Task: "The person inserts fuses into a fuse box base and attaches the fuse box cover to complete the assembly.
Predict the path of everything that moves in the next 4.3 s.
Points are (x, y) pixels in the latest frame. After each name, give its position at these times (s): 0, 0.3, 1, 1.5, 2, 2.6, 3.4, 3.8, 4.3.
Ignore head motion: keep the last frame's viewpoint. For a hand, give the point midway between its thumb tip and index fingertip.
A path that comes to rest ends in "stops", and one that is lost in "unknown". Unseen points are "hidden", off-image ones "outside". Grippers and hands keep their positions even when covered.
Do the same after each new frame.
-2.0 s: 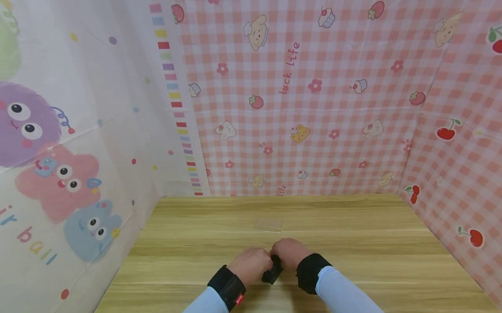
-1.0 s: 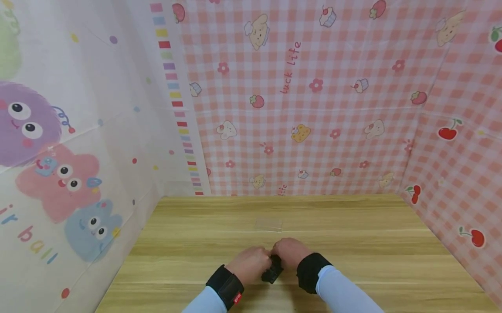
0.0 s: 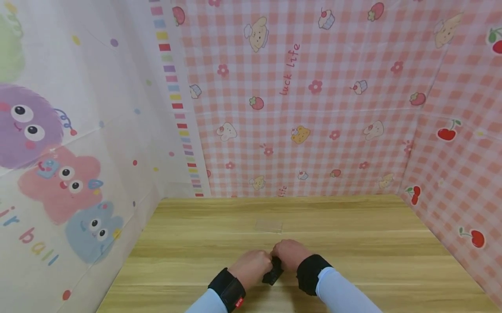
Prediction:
left hand: (262, 265) (263, 265) (264, 265) (263, 267) (263, 267) (260, 259) (256, 247) (256, 239) (258, 231)
right hand: (276, 258) (276, 258) (276, 257) (276, 258) (276, 257) (276, 251) (288, 253) stops

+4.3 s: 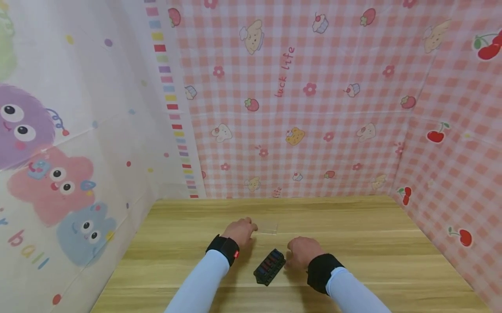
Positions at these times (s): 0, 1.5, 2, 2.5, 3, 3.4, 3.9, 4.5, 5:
clear plastic fuse box cover: (265, 227) (268, 228) (265, 230) (261, 231) (260, 234) (263, 237) (265, 240) (272, 252) (274, 258)
left hand: (253, 232) (261, 226) (256, 229) (253, 232) (252, 236) (255, 238) (259, 244) (267, 255) (270, 261)

